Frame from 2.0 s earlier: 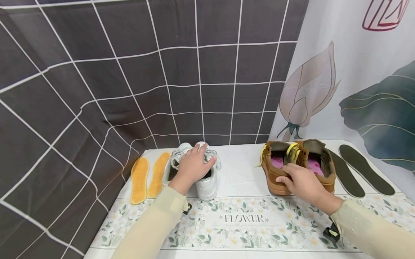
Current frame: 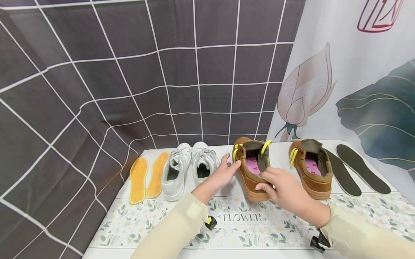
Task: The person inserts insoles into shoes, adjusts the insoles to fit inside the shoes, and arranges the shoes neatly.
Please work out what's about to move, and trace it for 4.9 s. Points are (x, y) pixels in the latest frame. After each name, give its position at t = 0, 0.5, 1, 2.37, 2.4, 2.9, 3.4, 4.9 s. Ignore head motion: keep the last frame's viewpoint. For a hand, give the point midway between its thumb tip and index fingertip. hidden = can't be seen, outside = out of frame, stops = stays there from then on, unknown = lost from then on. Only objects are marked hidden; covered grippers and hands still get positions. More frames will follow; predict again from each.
brown shoe with yellow laces: (252, 167) (246, 173) (243, 179) (245, 183) stops
left hand: (237, 157) (240, 162) (238, 166) (238, 163) (238, 163) (241, 165) (242, 164) (239, 162)
right hand: (264, 189) (255, 197) (249, 202) (248, 207) (248, 207) (249, 208) (249, 206) (275, 178)

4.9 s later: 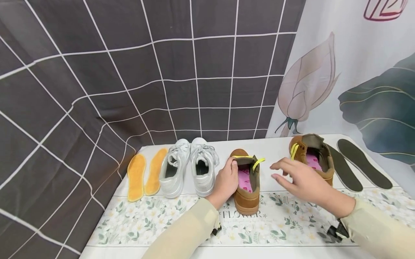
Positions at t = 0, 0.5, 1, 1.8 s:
right hand: (275, 176) (299, 159) (333, 143) (370, 155)

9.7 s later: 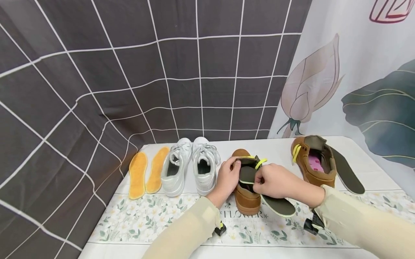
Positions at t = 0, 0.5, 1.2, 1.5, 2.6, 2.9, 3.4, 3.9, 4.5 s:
dark olive insole: (265, 193) (255, 187) (254, 185) (253, 187) (250, 187) (249, 186) stops
right hand: (263, 189) (255, 184) (254, 182) (252, 182) (247, 178) (244, 175) (243, 175) (245, 176) (244, 172)

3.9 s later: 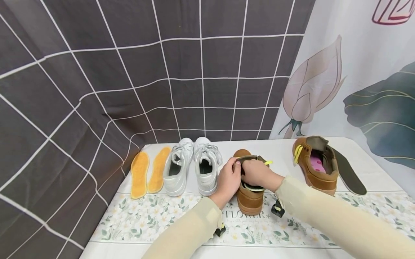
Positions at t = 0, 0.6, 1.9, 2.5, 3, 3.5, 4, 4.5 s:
dark olive insole: (251, 186) (248, 186) (248, 183) (246, 184) hidden hidden hidden (248, 172)
right hand: (247, 176) (246, 173) (256, 189) (252, 185) (250, 183) (249, 183) (247, 185) (250, 189)

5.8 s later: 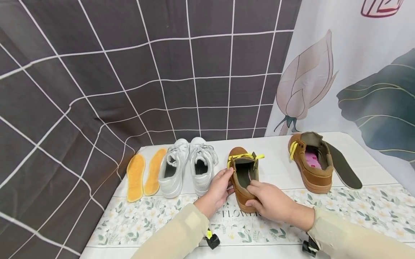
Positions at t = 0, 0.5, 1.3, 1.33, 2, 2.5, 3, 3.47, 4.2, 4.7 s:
brown shoe with yellow laces: (244, 179) (254, 169) (276, 159) (277, 159) (280, 161) stops
dark olive insole: (244, 176) (254, 165) (278, 154) (278, 154) (283, 157) stops
left hand: (237, 169) (245, 161) (244, 164) (244, 164) (242, 169) (240, 169) (238, 170) (236, 174) stops
right hand: (251, 203) (263, 193) (285, 175) (285, 174) (290, 174) (290, 172) (306, 170) (317, 178) (321, 181) (323, 177)

